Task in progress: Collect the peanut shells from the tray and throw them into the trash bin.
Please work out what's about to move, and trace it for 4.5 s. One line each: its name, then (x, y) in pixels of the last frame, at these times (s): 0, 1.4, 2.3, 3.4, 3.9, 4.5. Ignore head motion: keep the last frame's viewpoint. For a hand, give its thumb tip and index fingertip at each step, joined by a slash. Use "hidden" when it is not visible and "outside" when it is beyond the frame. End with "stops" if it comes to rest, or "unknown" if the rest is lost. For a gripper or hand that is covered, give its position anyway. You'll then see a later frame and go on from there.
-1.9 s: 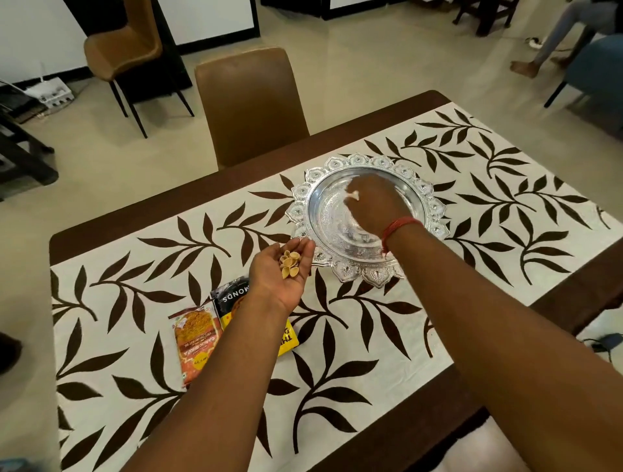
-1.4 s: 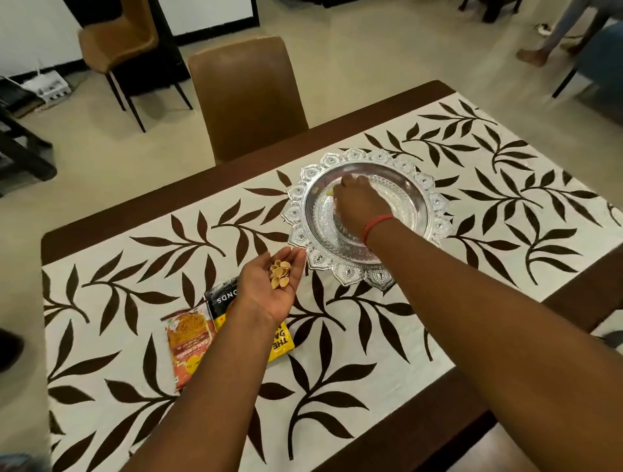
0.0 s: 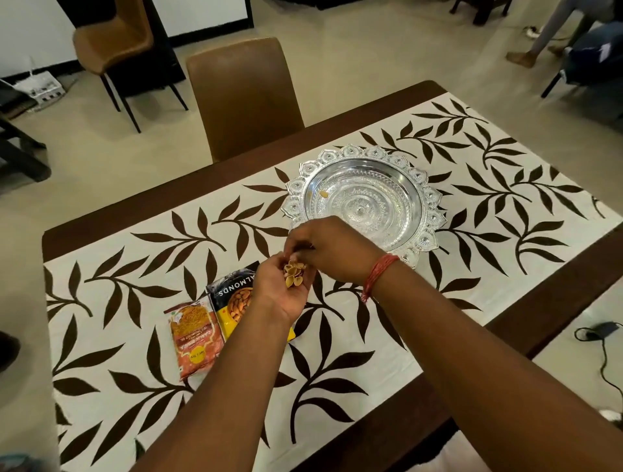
bunch of peanut shells: (294, 274) (302, 274) hidden outside outside outside
left hand: (288, 252)/(302, 246) (299, 253)/(319, 252) (234, 288)/(248, 277) unknown
right hand: (296, 254)/(287, 256) (341, 250)/(337, 244) (227, 291)/(227, 273) unknown

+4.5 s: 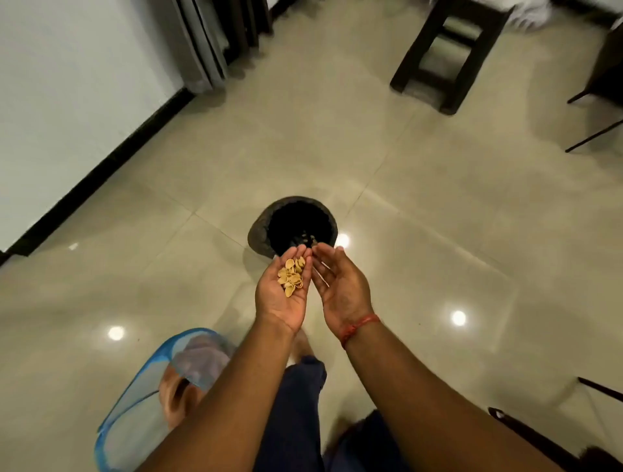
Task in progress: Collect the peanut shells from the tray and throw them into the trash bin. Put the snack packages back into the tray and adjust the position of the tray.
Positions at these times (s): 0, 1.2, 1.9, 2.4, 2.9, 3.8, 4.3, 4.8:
bunch of peanut shells: (291, 275) (309, 221) hidden hidden hidden hidden hidden hidden
left hand: (286, 258)/(303, 251) (305, 224)/(308, 230) outside/(608, 275) outside outside outside outside outside
right hand: (333, 250)/(315, 251) (320, 232)/(318, 237) outside outside outside outside outside outside

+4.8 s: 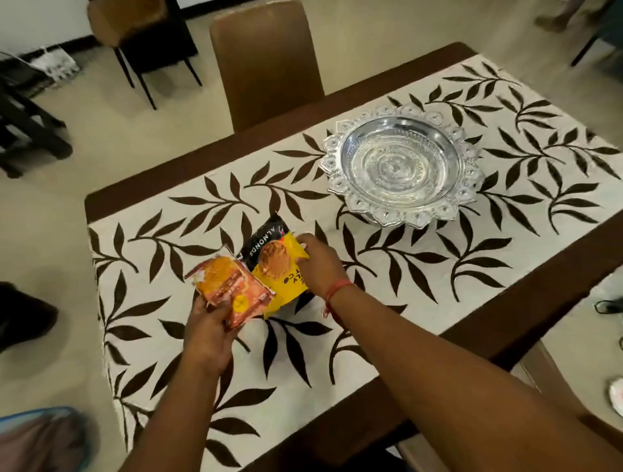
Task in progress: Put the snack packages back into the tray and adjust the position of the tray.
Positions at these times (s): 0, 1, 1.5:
orange snack packet: (230, 286) (380, 160) (385, 164)
yellow and black almonds packet: (275, 263) (410, 159) (411, 162)
left hand: (232, 298)/(223, 278) (374, 168)/(370, 156) (365, 170)/(358, 153)
right hand: (303, 261)/(298, 242) (436, 167)/(438, 146) (424, 180)/(428, 161)

